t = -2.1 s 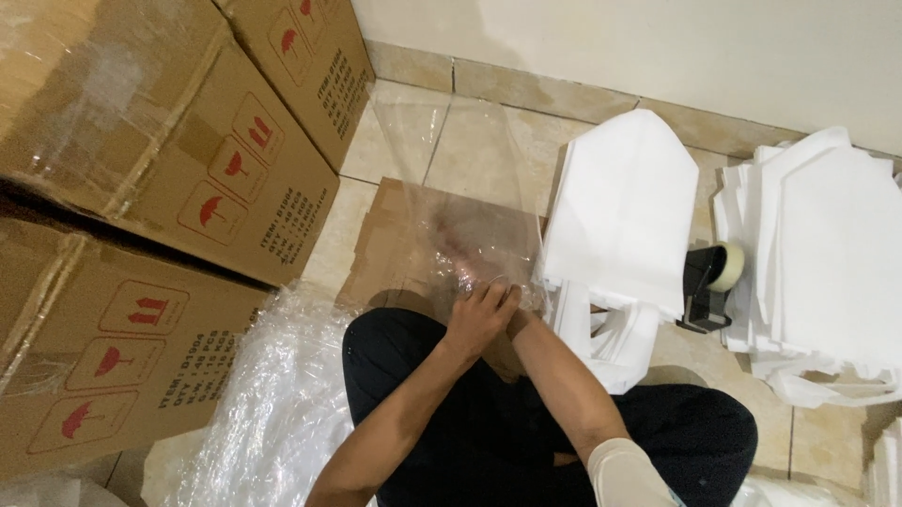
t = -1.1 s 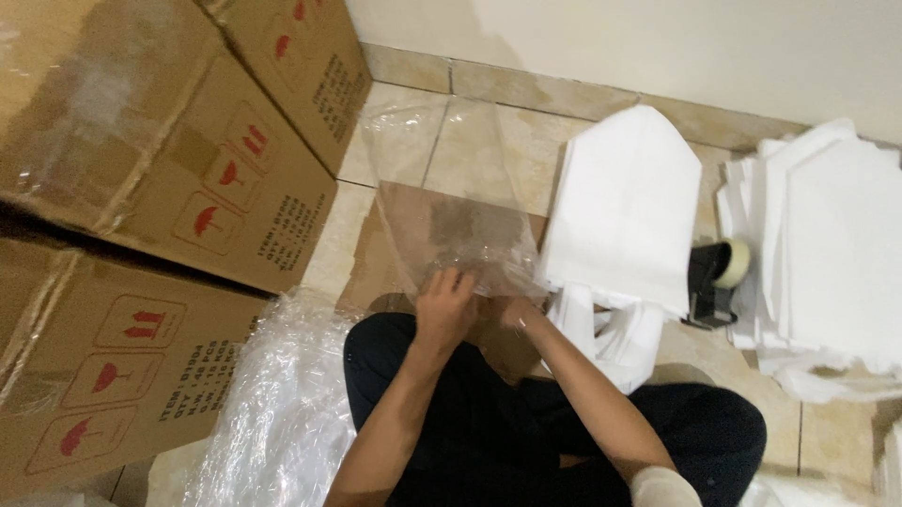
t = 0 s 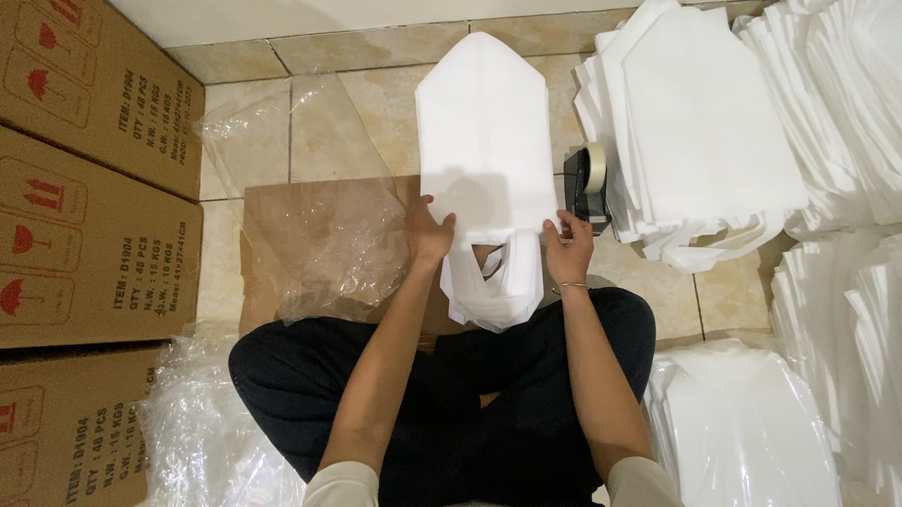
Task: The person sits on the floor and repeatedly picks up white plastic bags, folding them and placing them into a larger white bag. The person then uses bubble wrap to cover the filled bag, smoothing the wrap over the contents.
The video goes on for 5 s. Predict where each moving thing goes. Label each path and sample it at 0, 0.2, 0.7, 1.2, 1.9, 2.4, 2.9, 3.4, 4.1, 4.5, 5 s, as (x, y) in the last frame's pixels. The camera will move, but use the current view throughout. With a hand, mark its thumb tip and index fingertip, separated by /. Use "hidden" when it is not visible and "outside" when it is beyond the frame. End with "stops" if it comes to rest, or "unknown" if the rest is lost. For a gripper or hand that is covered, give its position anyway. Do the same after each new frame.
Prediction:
white fabric tote bag: (486, 141) (486, 141) (485, 143) (491, 150) (527, 204) (548, 244) (530, 263) (516, 240) (512, 244) (496, 250) (536, 275)
left hand: (448, 213)/(428, 196) (445, 207)/(425, 192) (444, 217)/(431, 200) (476, 186)/(479, 167) (589, 316)/(589, 300) (592, 460)/(607, 454) (479, 320)/(451, 285) (468, 293)/(467, 284) (488, 316)/(468, 287) (475, 314)/(455, 300) (429, 332)/(421, 308)
right hand: (548, 223)/(559, 214) (547, 222)/(559, 214) (544, 223)/(555, 217) (523, 227)/(552, 195) (591, 205)/(569, 202) (622, 267)/(617, 243) (583, 285)/(603, 239) (558, 399)/(536, 335) (542, 300)/(584, 264) (630, 338)/(614, 322) (576, 342)/(596, 320)

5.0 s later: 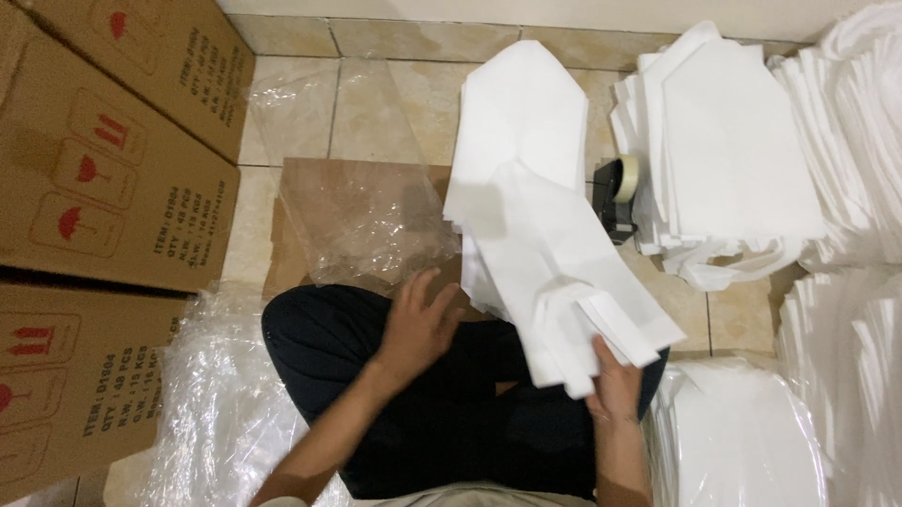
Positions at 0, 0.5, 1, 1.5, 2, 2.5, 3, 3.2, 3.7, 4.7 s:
clear plastic sleeve: (348, 169) (349, 165) (342, 154) (341, 163) stops
white fabric tote bag: (561, 272) (507, 370) (430, 305) (357, 233) (347, 172) (343, 158) (346, 160) (346, 154) (346, 149) (344, 163)
left hand: (459, 310)/(454, 286) (362, 227)/(378, 215) (360, 246)/(394, 218) (342, 222)/(353, 211) (376, 252)/(378, 227) (377, 251)/(382, 244) (379, 261)/(389, 241) (379, 264)/(387, 246) stops
right hand: (596, 338)/(615, 320) (599, 452)/(588, 422) (472, 354)/(486, 327) (406, 281)/(420, 265) (370, 209)/(393, 223) (374, 195)/(387, 214) (387, 213)/(394, 223) (383, 214)/(387, 220) (383, 212)/(382, 217) (387, 260)/(390, 260)

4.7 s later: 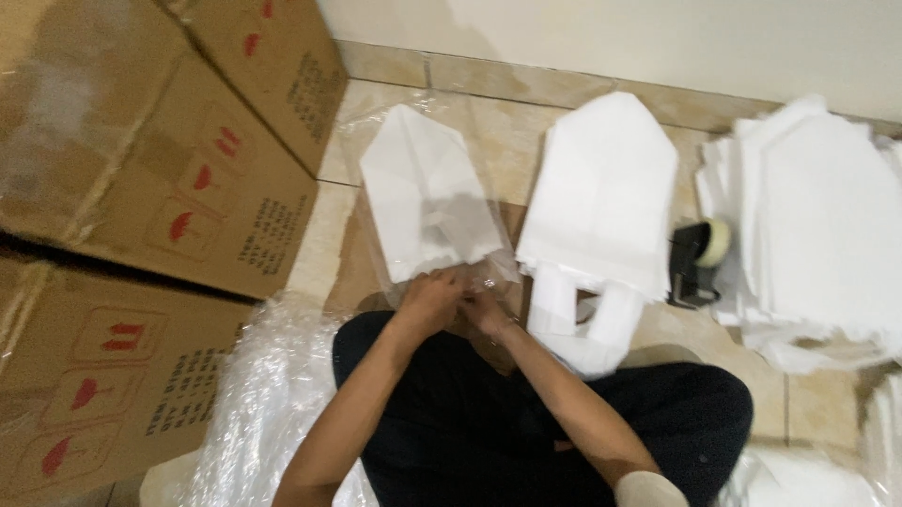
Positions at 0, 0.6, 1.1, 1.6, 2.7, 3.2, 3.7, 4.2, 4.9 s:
white fabric tote bag: (427, 194) (451, 195) stops
white fabric tote bag: (600, 193) (600, 193) (622, 194) (747, 190) (612, 285) (626, 293) (647, 307) (616, 417) (574, 414)
left hand: (456, 298)/(457, 286) (550, 242)/(530, 232) (600, 217)/(615, 203) (777, 387)/(789, 371) (572, 299)/(539, 272) (606, 343)/(553, 292) (555, 319)/(539, 280) (446, 318)/(463, 283) (463, 274)/(469, 265)
right hand: (448, 293)/(449, 292) (632, 274)/(647, 276) (647, 275)/(682, 253) (701, 283)/(699, 274) (656, 353)/(671, 350) (666, 361)/(644, 353) (649, 379)/(672, 358) outside/(676, 477) (618, 494)/(611, 464)

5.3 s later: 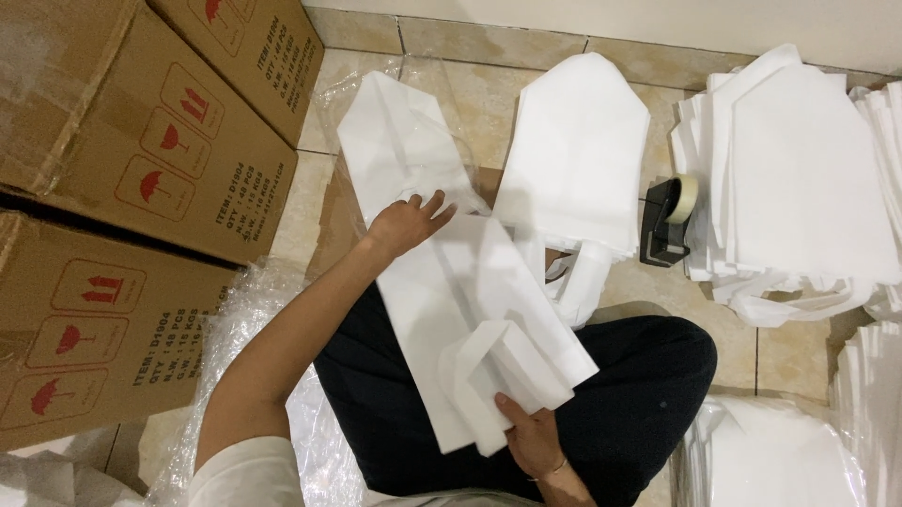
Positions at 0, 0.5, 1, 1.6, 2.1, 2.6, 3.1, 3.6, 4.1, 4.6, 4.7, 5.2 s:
white fabric tote bag: (476, 321) (438, 253) (410, 164) stops
white fabric tote bag: (576, 154) (576, 154) (576, 154) (576, 154) (576, 154) (576, 154) (600, 154) (625, 198) (622, 200) (610, 190) (605, 191) (596, 187)
left hand: (412, 222)/(452, 207) (404, 242)/(436, 218) (427, 239)/(444, 219) (435, 254)/(446, 243) (515, 232)/(518, 209) (515, 198)/(500, 184) (616, 162)/(630, 144) (585, 222)/(577, 202) (621, 267)/(622, 233) (588, 209)/(575, 181) (592, 213)/(579, 184) (598, 261)/(589, 222)
right hand: (500, 397)/(513, 367) (452, 319)/(461, 297) (430, 230)/(438, 239) (417, 207)/(435, 226) (620, 224)/(619, 220) (614, 231)/(630, 228) (603, 242)/(634, 194) (634, 263)/(649, 245) (628, 282)/(626, 246) (680, 304)/(659, 279) (690, 289)/(662, 274) (645, 259)/(633, 268)

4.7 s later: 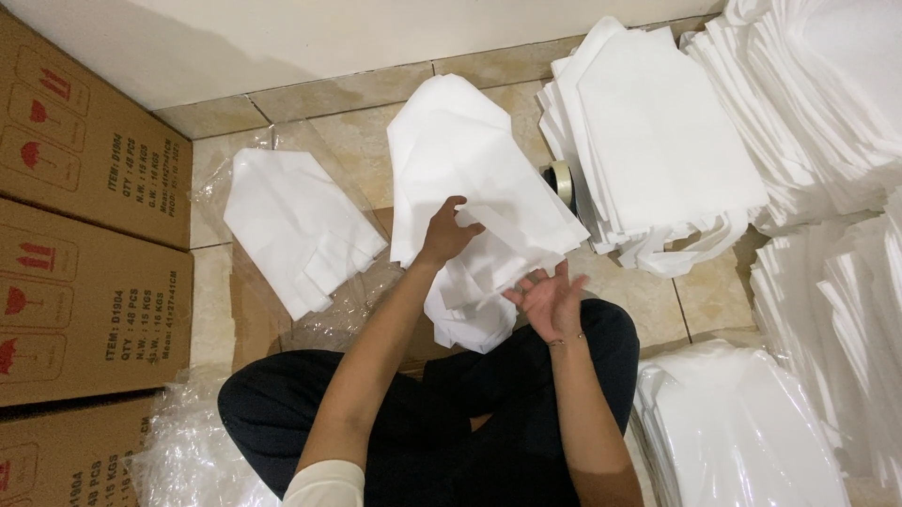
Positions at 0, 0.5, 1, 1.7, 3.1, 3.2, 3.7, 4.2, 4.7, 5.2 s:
clear plastic sleeve: (296, 231) (296, 231) (296, 231) (289, 228) (281, 230) (276, 226) (279, 221) (284, 224) (281, 222) (273, 228)
white fabric tote bag: (489, 200) (479, 199) (474, 205) (518, 292) (301, 283) (301, 272) (356, 325) (342, 321) (364, 325) (289, 243)
left hand: (481, 226)/(463, 201) (491, 275)/(474, 239) (486, 294)/(481, 257) (372, 335)/(358, 298) (311, 308)/(330, 282) (309, 305)/(327, 281) (303, 313)/(329, 273) (319, 319)/(339, 281) (320, 316)/(337, 282) (304, 312)/(310, 290)
right hand: (586, 272)/(559, 265) (548, 251)/(542, 262) (543, 254)/(537, 259) (595, 329)/(597, 304) (381, 321)/(384, 316) (368, 305)/(374, 300) (433, 350)/(417, 346) (434, 357)/(438, 339) (446, 364)/(450, 346) (367, 281)/(372, 277)

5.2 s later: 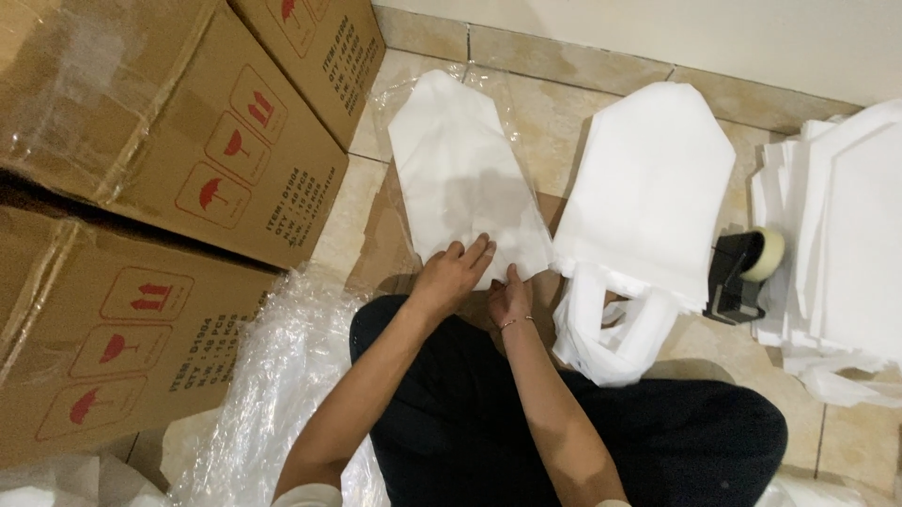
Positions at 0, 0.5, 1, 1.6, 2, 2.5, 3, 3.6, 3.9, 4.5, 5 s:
clear plastic sleeve: (461, 172) (456, 162) (457, 165) (457, 164) (454, 166) (465, 169) (479, 180) (463, 171) stops
white fabric tote bag: (467, 193) (461, 167) (458, 162) (456, 158) (457, 168) (461, 174) (458, 171) (458, 171) (458, 171) (454, 154) (453, 144)
left hand: (467, 269)/(486, 252) (487, 265)/(487, 268) (485, 286)/(502, 272) (486, 283)/(517, 265) (483, 283)/(504, 272) (483, 287)/(498, 273) (514, 308)/(533, 271) (485, 297)/(499, 267) (497, 258)/(503, 249) (501, 268)/(514, 253) (497, 275)/(520, 255)
right hand: (512, 259)/(514, 257) (502, 235)/(492, 242) (504, 220)/(511, 224) (454, 184)/(460, 215) (474, 223)/(490, 238) (489, 226)/(495, 248) (655, 338)/(634, 337) (482, 256)/(483, 250) (496, 296)/(496, 257) (481, 229)/(498, 235) (470, 206)/(483, 208)

